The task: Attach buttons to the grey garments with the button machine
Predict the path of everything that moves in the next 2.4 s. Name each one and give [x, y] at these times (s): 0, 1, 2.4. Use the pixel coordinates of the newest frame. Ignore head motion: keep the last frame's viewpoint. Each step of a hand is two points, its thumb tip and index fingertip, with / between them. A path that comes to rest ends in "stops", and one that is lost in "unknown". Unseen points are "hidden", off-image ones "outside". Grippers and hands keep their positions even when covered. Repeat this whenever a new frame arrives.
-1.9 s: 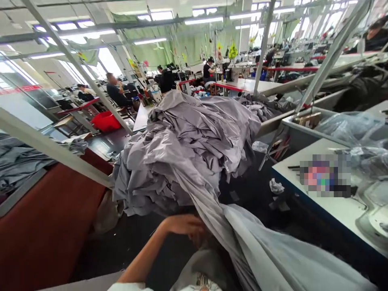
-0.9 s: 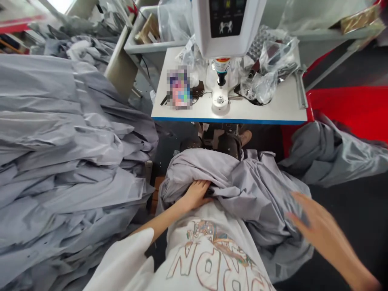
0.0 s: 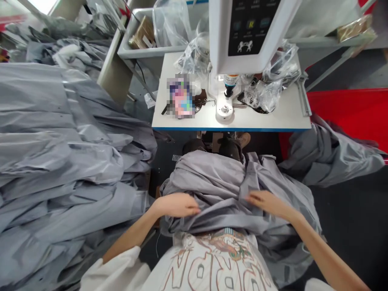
grey garment: [227, 192] [216, 205] [217, 189]
left hand: [201, 200]/[198, 202] [218, 245]/[218, 243] [193, 162]/[193, 153]
right hand: [245, 189]/[245, 190] [220, 191]/[222, 190] [243, 207]/[230, 200]

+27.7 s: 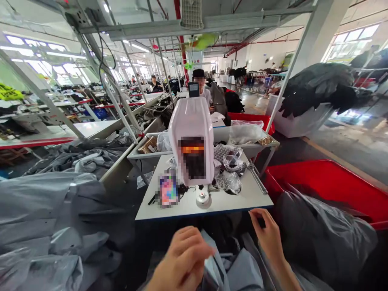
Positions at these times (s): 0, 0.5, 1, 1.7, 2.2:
grey garment: [233, 271] [217, 263] [208, 259] [192, 287] [194, 286]
right hand: [252, 215]/[251, 212] [239, 171]/[236, 170] [224, 206]/[219, 204] [201, 258]/[200, 241] [211, 249]/[212, 243]

